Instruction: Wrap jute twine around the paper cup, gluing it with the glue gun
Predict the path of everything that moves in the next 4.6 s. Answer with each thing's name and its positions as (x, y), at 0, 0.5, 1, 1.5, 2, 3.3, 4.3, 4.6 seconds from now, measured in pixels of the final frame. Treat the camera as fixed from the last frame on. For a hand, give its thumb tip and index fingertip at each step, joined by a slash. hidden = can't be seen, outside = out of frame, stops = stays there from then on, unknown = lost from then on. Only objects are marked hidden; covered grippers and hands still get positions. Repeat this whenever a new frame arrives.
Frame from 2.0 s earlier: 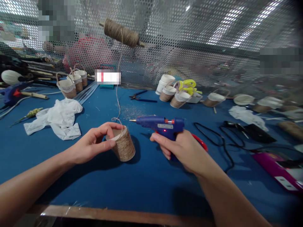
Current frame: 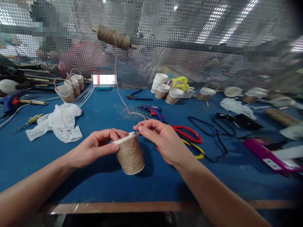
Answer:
twine-wrapped paper cup: (129, 154) (131, 159) (131, 161) (130, 154) (127, 156) (123, 154) (123, 143) (121, 136)
blue hot glue gun: (154, 112) (154, 112) (154, 112) (154, 112) (154, 112) (154, 112) (162, 113) (160, 128)
jute twine strand: (128, 112) (128, 113) (128, 113) (130, 110) (122, 116) (112, 106) stops
left hand: (119, 144)/(118, 149) (118, 147)/(118, 151) (115, 147)/(116, 149) (117, 144)/(121, 142) (126, 148)/(124, 148) (121, 144)/(119, 147) (118, 134)/(115, 138) (116, 131)/(113, 134)
right hand: (138, 128)/(143, 132) (137, 130)/(140, 134) (138, 132)/(144, 137) (138, 131)/(146, 135) (131, 137)/(136, 141) (134, 129)/(133, 130) (148, 122)/(150, 124) (147, 138)/(150, 139)

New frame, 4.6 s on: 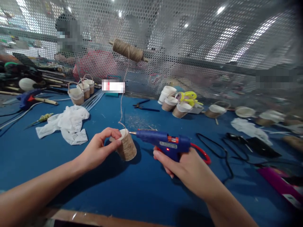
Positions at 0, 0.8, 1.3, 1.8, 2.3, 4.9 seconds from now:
blue hot glue gun: (167, 143) (164, 154) (165, 155) (164, 156) (165, 154) (166, 145)
right hand: (153, 152)/(155, 153) (156, 154)/(151, 159) (153, 154)/(150, 159) (157, 156)/(151, 161) (156, 156)/(152, 159) (153, 151)/(161, 167)

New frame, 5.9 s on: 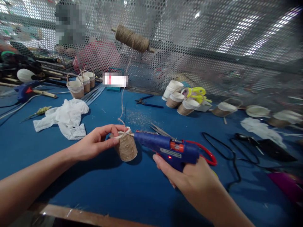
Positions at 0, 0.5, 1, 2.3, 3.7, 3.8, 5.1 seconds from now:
twine-wrapped paper cup: (127, 146) (126, 146) (127, 147) (123, 155) (131, 172) (132, 174) (129, 165)
blue hot glue gun: (168, 151) (166, 155) (171, 143) (162, 123) stops
jute twine strand: (122, 110) (122, 110) (122, 110) (122, 110) (139, 113) (138, 114) (137, 115)
left hand: (120, 138)/(116, 142) (120, 138)/(116, 143) (120, 139)/(115, 143) (123, 146)/(118, 150) (121, 154)/(117, 159) (121, 154)/(117, 158) (130, 161)/(130, 151)

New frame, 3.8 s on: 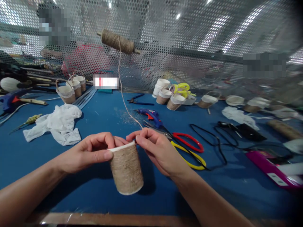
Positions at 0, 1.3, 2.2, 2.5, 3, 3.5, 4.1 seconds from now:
twine-wrapped paper cup: (126, 168) (125, 161) (123, 161) (122, 163) (123, 158) (123, 159) (122, 146)
blue hot glue gun: (152, 117) (152, 117) (152, 117) (152, 117) (152, 117) (151, 115) (166, 126)
jute twine strand: (128, 113) (127, 115) (128, 117) (127, 116) (119, 116) stops
left hand: (114, 151)/(111, 156) (125, 157)/(124, 149) (125, 152)/(120, 154) (128, 152)/(124, 154) (123, 148)/(118, 150) (120, 153)/(114, 157) (117, 140)/(111, 144)
right hand: (135, 136)/(140, 142) (131, 147)/(138, 148) (130, 143)/(135, 148) (129, 145)/(133, 149) (142, 126)/(141, 127) (151, 116)/(152, 115) (151, 135)/(151, 138)

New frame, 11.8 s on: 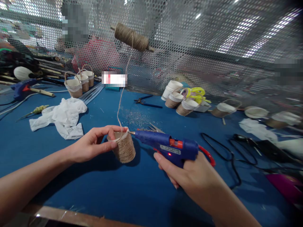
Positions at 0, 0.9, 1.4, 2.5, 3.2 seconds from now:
blue hot glue gun: (171, 147) (170, 144) (168, 143) (188, 123) (161, 118)
right hand: (154, 153)/(173, 180) (154, 150)/(170, 170) (153, 150)/(166, 162) (172, 130)/(166, 132) (157, 113)/(158, 112)

